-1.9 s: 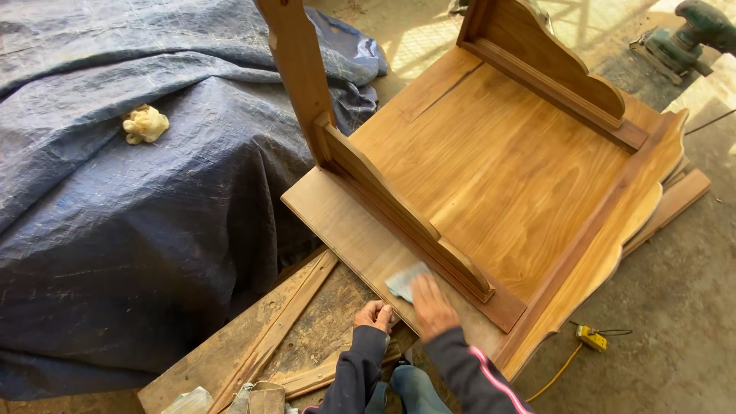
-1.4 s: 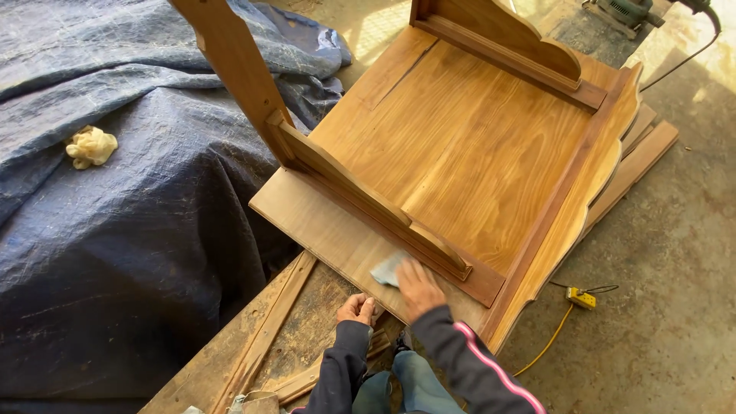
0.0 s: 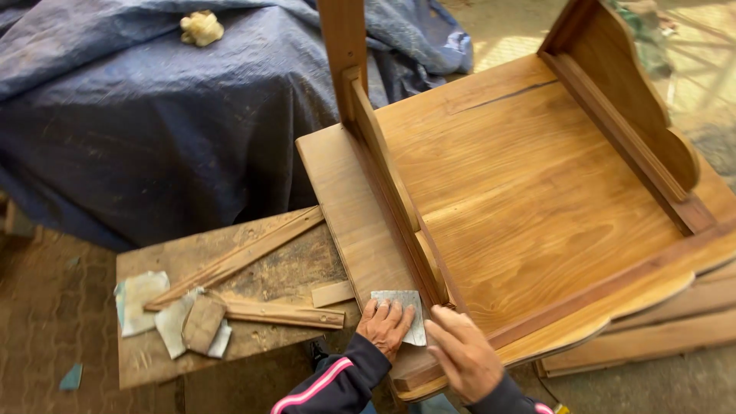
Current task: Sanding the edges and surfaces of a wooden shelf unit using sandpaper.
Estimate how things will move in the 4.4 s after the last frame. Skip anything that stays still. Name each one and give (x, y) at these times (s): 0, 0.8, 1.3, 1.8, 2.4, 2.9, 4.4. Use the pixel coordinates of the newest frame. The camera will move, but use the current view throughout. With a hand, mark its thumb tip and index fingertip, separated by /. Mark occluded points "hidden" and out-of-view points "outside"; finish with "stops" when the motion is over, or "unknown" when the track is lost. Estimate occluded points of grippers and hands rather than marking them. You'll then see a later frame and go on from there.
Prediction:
folded gray-blue sandpaper: (400, 313) (367, 266) (388, 274) (396, 310) (359, 272) (360, 252) (332, 173)
left hand: (398, 323)/(407, 300) (379, 276)/(380, 259) (390, 283)/(403, 262) (389, 329)/(412, 308) (362, 289)/(379, 274) (366, 271)/(380, 251) (336, 190)/(347, 167)
right hand: (433, 346)/(429, 321) (483, 321)/(488, 304) (486, 317)/(491, 303) (488, 318)/(493, 302) (488, 318)/(494, 304) (491, 318)/(495, 305) (420, 372)/(432, 363)

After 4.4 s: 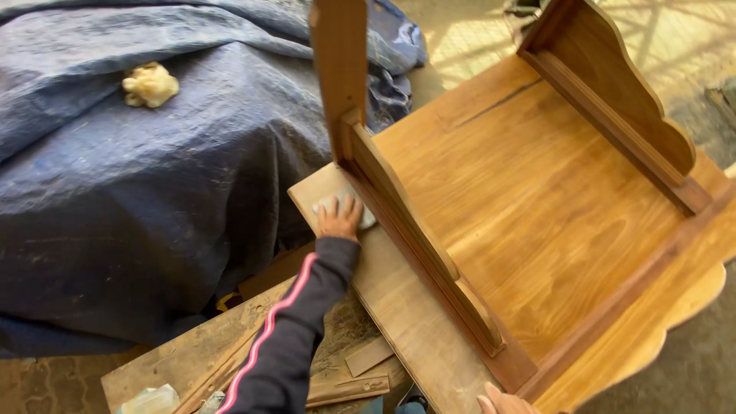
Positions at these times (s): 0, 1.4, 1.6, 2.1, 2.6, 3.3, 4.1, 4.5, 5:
folded gray-blue sandpaper: (344, 213) (425, 352) (387, 310) (427, 337) (456, 391) (423, 368) (380, 405) (386, 411) outside
left hand: (351, 230)/(358, 204) (416, 365)/(433, 339) (387, 332)/(395, 304) (435, 358)/(429, 331) (452, 402)/(458, 378) (440, 367)/(447, 358) outside outside outside
right hand: (484, 398)/(494, 386) outside outside (547, 412)/(552, 403) (535, 413)/(540, 403) (447, 406)/(425, 381) outside/(393, 400) outside/(391, 398) outside

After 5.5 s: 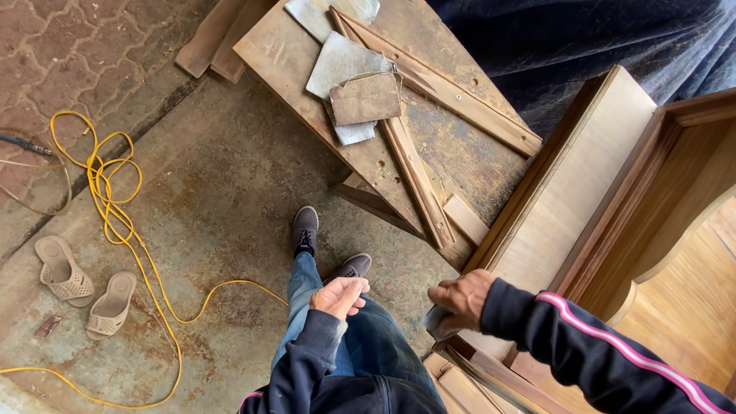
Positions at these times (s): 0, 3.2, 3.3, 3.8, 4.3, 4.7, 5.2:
folded gray-blue sandpaper: (437, 321) (583, 122) (607, 91) (508, 253) (472, 361) (404, 366) (396, 386)
left hand: (358, 285)/(365, 285) (375, 253)/(377, 261) (373, 255)/(376, 264) (393, 254)/(394, 267) (377, 260)/(377, 274) (383, 351)/(370, 350) (387, 366)/(380, 357)
right hand: (437, 339)/(442, 306) (572, 121)/(603, 133) (593, 94)/(621, 96) (502, 253)/(518, 241) (477, 351)/(500, 347) (426, 392)/(436, 389) outside/(399, 411)

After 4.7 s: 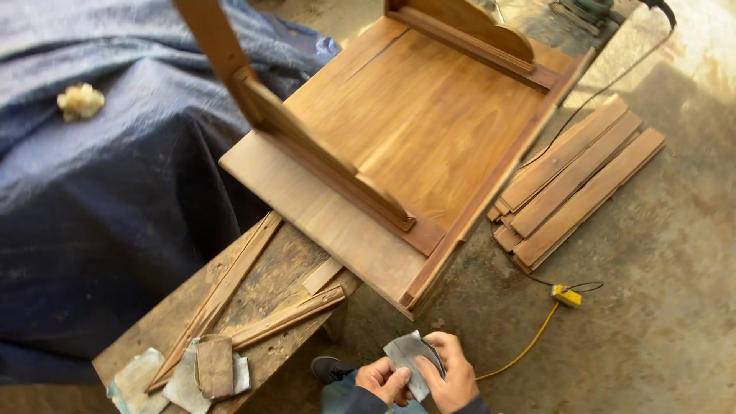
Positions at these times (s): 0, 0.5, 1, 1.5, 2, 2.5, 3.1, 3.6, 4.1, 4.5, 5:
folded gray-blue sandpaper: (412, 359) (432, 361) (443, 296) (456, 289) (475, 253) (470, 245) (469, 255) (446, 298) (474, 269) (462, 254) (476, 248)
left hand: (405, 367)/(408, 373) (420, 362)/(413, 368) (457, 268)/(456, 249) (451, 272)/(451, 254) (452, 272)/(451, 255) (448, 271)/(448, 253) (454, 271)/(456, 254) stops
right hand: (418, 357)/(421, 346) (457, 392)/(445, 367) (432, 318)/(441, 297) (448, 305)/(463, 284) (468, 265)/(473, 246) (460, 265)/(470, 249) (465, 276)/(472, 257) (432, 324)/(448, 303) (457, 288)/(471, 267) (454, 270)/(461, 255) (464, 262)/(478, 246)

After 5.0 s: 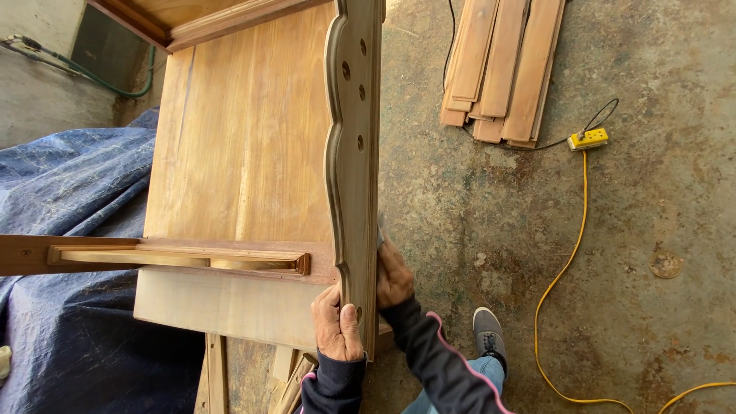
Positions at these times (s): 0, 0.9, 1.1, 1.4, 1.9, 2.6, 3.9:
folded gray-blue sandpaper: (381, 233) (380, 277) (382, 305) (374, 309) (376, 259) (385, 171) (366, 98)
left hand: (347, 305)/(340, 282) (349, 305)/(343, 283) (350, 304)/(342, 281) (353, 300)/(344, 278) (365, 291)/(348, 280) (364, 301)/(352, 294) (382, 296)/(364, 287)
right hand: (380, 257)/(379, 232) (379, 304)/(381, 279) (387, 339)/(379, 311) (380, 338)/(375, 319) (382, 280)/(378, 260) (389, 201)/(382, 180) (367, 132)/(364, 103)

